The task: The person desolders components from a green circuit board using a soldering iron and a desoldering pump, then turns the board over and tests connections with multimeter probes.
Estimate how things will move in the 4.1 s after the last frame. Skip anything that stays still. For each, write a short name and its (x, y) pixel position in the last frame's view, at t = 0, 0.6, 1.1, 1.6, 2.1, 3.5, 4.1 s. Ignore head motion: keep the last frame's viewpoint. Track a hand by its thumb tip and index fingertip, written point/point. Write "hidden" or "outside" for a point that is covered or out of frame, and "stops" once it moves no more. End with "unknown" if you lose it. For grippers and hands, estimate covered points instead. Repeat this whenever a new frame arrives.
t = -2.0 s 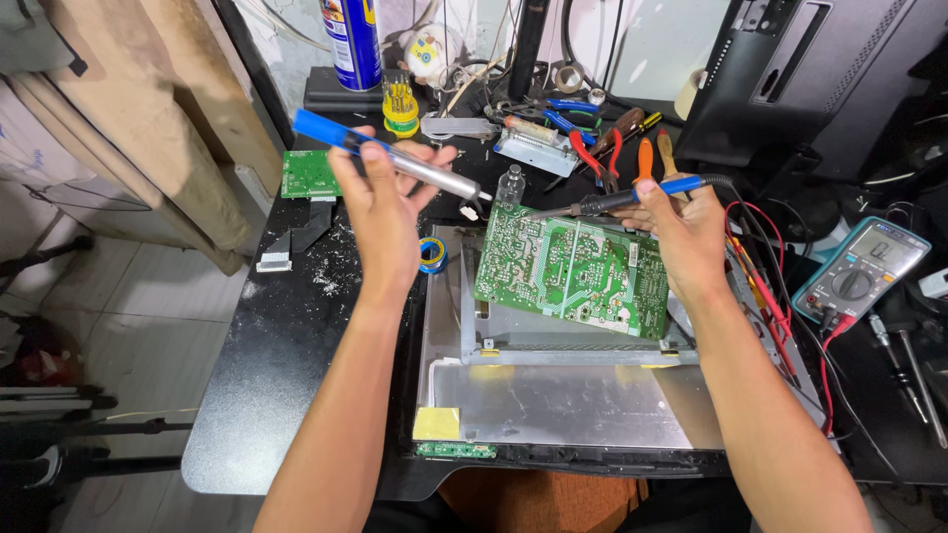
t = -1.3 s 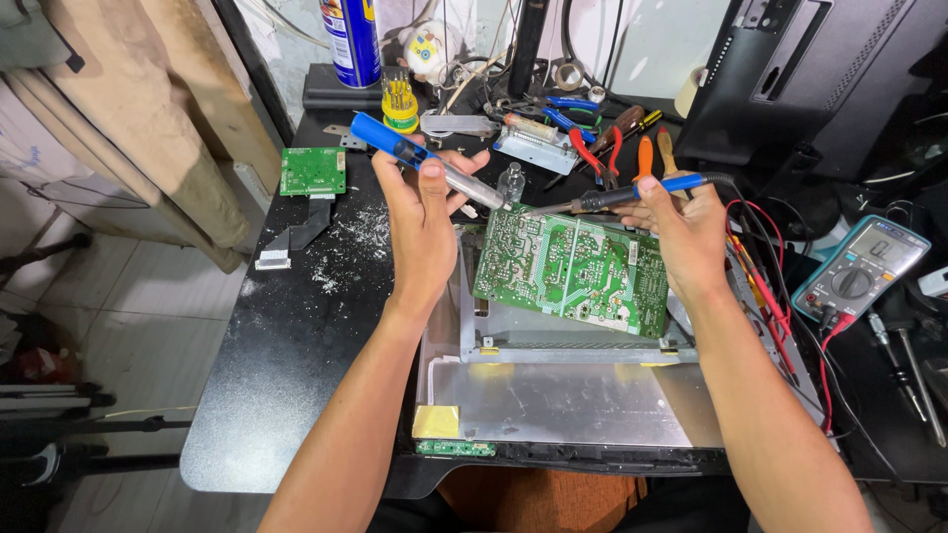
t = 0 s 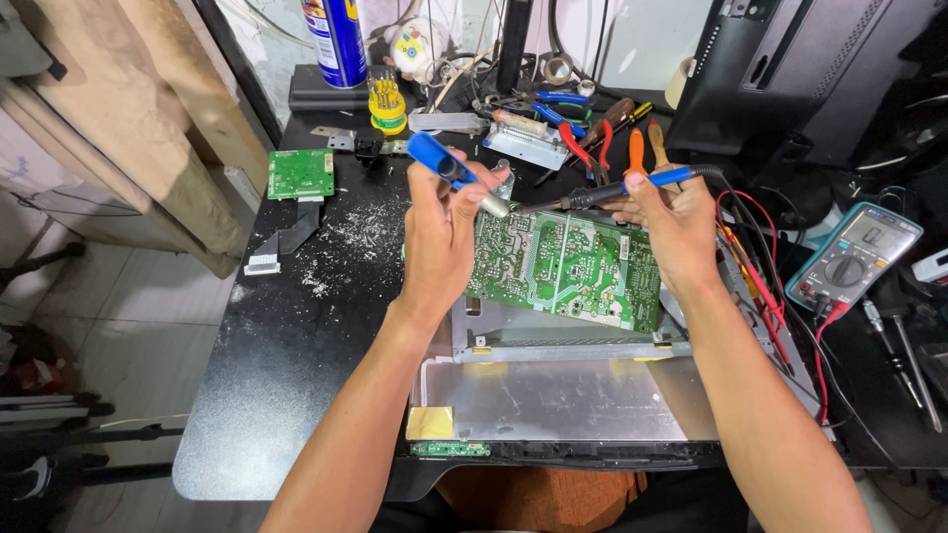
blue and silver desoldering pump: (462, 178) (368, 149) (294, 168) (293, 163) (288, 166) (392, 152) (392, 153)
blue-handled soldering iron: (615, 190) (628, 175) (636, 168) (634, 168) (620, 175) (599, 187) (598, 192)
left hand: (475, 185)/(462, 160) (351, 140)/(350, 106) (227, 129)/(291, 151) (271, 143)/(300, 155) (255, 148)/(291, 154) (385, 143)/(386, 129) (389, 144)/(388, 132)
right hand: (634, 176)/(643, 175) (663, 161)/(669, 163) (668, 155)/(674, 155) (666, 154)/(672, 156) (655, 160)/(661, 163) (623, 178)/(633, 176) (620, 181)/(636, 177)

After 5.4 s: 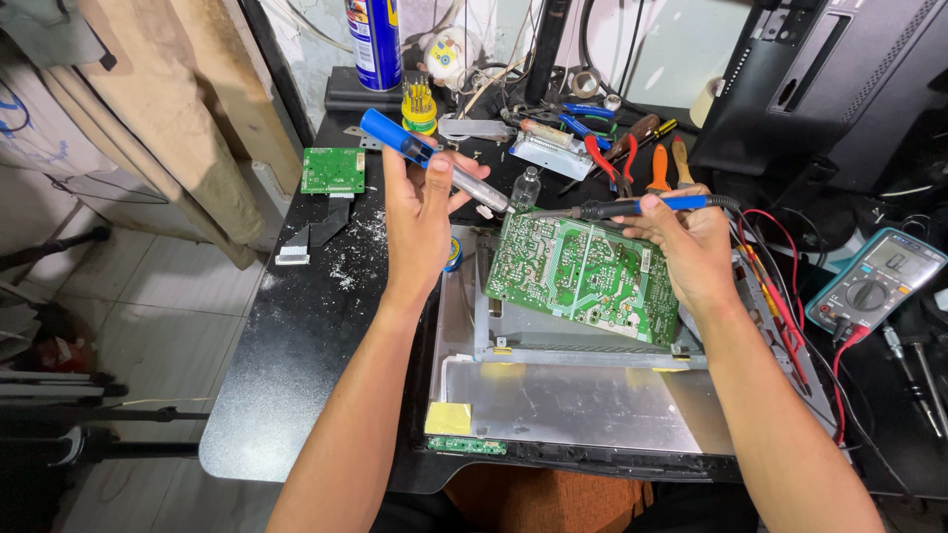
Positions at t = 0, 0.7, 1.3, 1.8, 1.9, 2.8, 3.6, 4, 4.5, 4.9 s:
blue and silver desoldering pump: (437, 161) (450, 167) (465, 177) (342, 162) (338, 164) (335, 167) (392, 146) (423, 152) stops
blue-handled soldering iron: (624, 209) (624, 209) (632, 201) (645, 188) (645, 187) (631, 196) (619, 206) stops
left hand: (437, 155)/(435, 142) (456, 163)/(449, 146) (492, 180)/(472, 156) (282, 137)/(336, 138) (268, 139)/(334, 150) (327, 152)/(343, 159) (383, 138)/(381, 122) (422, 146)/(412, 131) stops
right hand: (648, 198)/(658, 198) (649, 200)/(661, 200) (667, 193)/(676, 194) (679, 183)/(688, 188) (680, 182)/(688, 187) (663, 188)/(671, 187) (646, 199)/(658, 196) (647, 199)/(658, 196) (646, 199)/(658, 198) (654, 196)/(664, 194)

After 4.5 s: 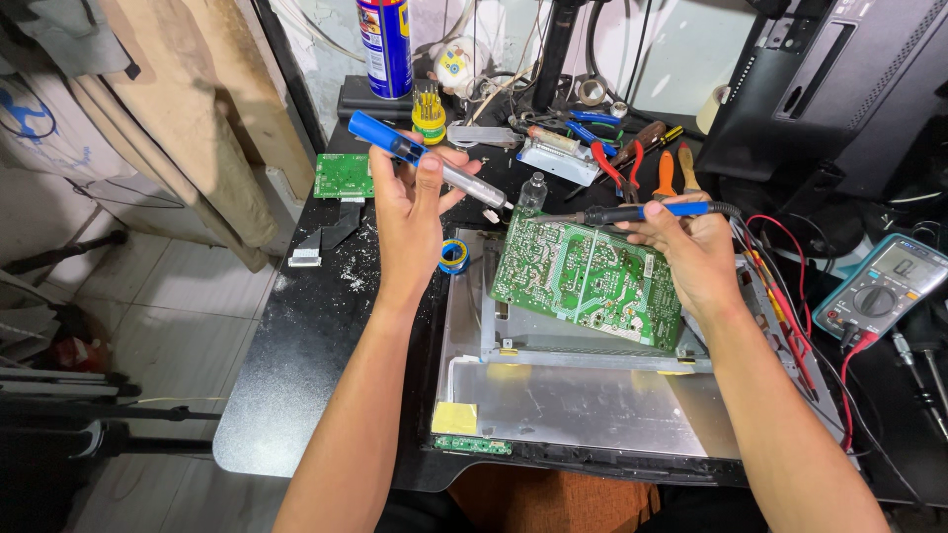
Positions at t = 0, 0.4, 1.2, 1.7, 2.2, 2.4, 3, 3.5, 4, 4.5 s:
blue and silver desoldering pump: (431, 161) (431, 161) (440, 167) (443, 169) (437, 173) (434, 173) (450, 183) (465, 188) (483, 197) (427, 175)
left hand: (428, 153)/(421, 142) (426, 153)/(422, 140) (442, 159)/(437, 146) (444, 163)/(435, 148) (443, 168)/(428, 150) (437, 168)/(423, 148) (460, 180)/(442, 161) (484, 191)/(462, 169) (504, 202)/(491, 186) (433, 166)/(417, 143)
right hand: (652, 206)/(664, 204) (660, 203)/(670, 201) (653, 207)/(665, 204) (649, 210)/(660, 205) (649, 210)/(656, 209) (650, 211)/(656, 209) (650, 210)/(660, 209) (649, 211)/(661, 209) (649, 211)/(660, 210) (672, 198)/(676, 198)

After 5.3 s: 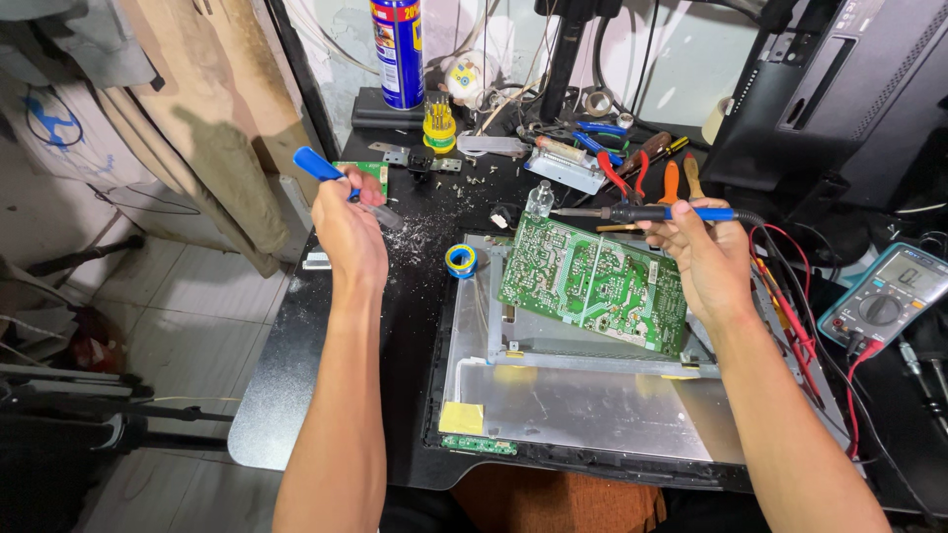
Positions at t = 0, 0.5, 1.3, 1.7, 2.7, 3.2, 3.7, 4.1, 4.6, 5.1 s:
blue and silver desoldering pump: (353, 191) (355, 189) (379, 175) (404, 173) (469, 193) (478, 198) (495, 211) (463, 199) (344, 190) (343, 198)
blue-handled soldering iron: (649, 215) (644, 221) (635, 225) (631, 228) (630, 228) (632, 227) (631, 227) (642, 219) (676, 208) (670, 212)
left hand: (340, 175)/(352, 180) (328, 173)/(351, 180) (376, 164)/(372, 148) (393, 164)/(388, 145) (474, 194)/(465, 173) (486, 200)/(477, 179) (515, 218)/(502, 200) (479, 197)/(463, 180) (287, 175)/(342, 169) (324, 182)/(340, 189)
right hand: (683, 205)/(686, 206) (673, 211)/(674, 211) (663, 217)/(664, 216) (660, 220)/(659, 219) (658, 221)/(657, 220) (657, 222)/(659, 220) (657, 222)/(658, 220) (677, 212)/(676, 212) (731, 191)/(698, 202) (723, 193)/(692, 204)

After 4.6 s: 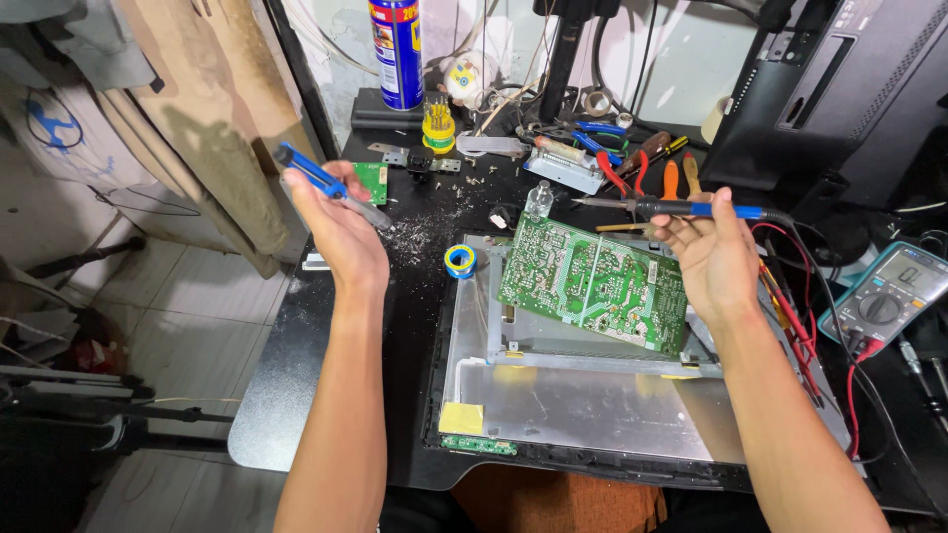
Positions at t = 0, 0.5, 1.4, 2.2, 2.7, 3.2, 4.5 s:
blue and silver desoldering pump: (341, 192) (340, 200) (395, 177) (439, 184) (453, 194) (462, 199) (498, 216)
blue-handled soldering iron: (673, 207) (667, 211) (641, 226) stops
left hand: (283, 177)/(339, 172) (321, 184)/(337, 191) (398, 172)/(396, 149) (440, 184)/(438, 164) (453, 192)/(444, 173) (465, 198)/(455, 178) (513, 222)/(502, 206)
right hand: (727, 190)/(695, 202) (720, 192)/(689, 204) (662, 219)/(659, 217) stops

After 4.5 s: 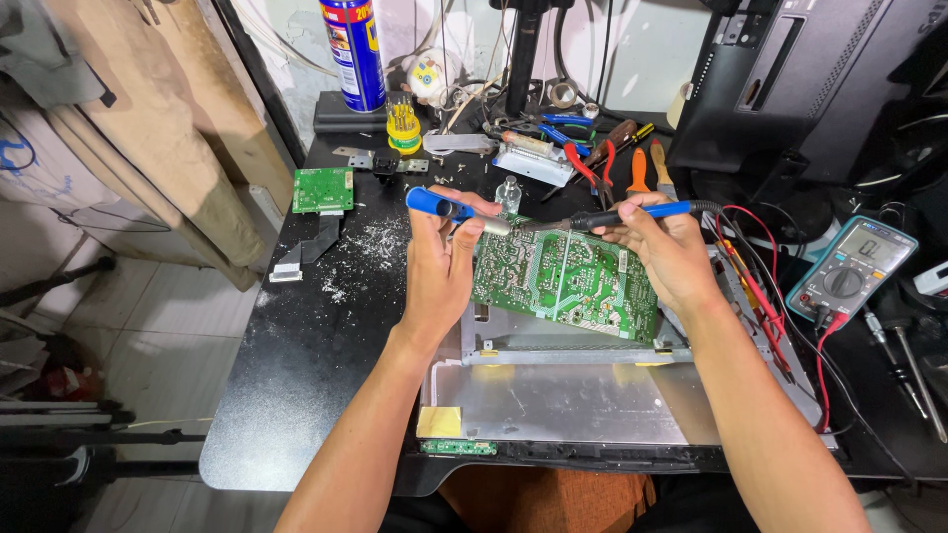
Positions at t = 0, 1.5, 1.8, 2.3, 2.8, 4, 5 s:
blue and silver desoldering pump: (461, 213) (295, 210) (305, 204) (341, 198) (396, 214) (407, 232) (400, 264)
blue-handled soldering iron: (610, 218) (627, 195) (632, 188) (602, 198) (562, 225) (588, 208) (639, 196)
large green circuit board: (566, 280) (566, 280) (566, 280) (566, 280) (565, 274) (574, 250) (564, 263)
left hand: (477, 218)/(465, 202) (274, 194)/(291, 197) (287, 191)/(302, 193) (326, 177)/(355, 176) (414, 197)/(411, 195) (422, 226)/(404, 217) (494, 249)/(495, 222)
right hand: (627, 210)/(625, 206) (654, 183)/(648, 196) (659, 183)/(639, 175) (564, 285)/(583, 220) (540, 329)/(548, 251) (541, 301)/(566, 241) (657, 205)/(639, 181)

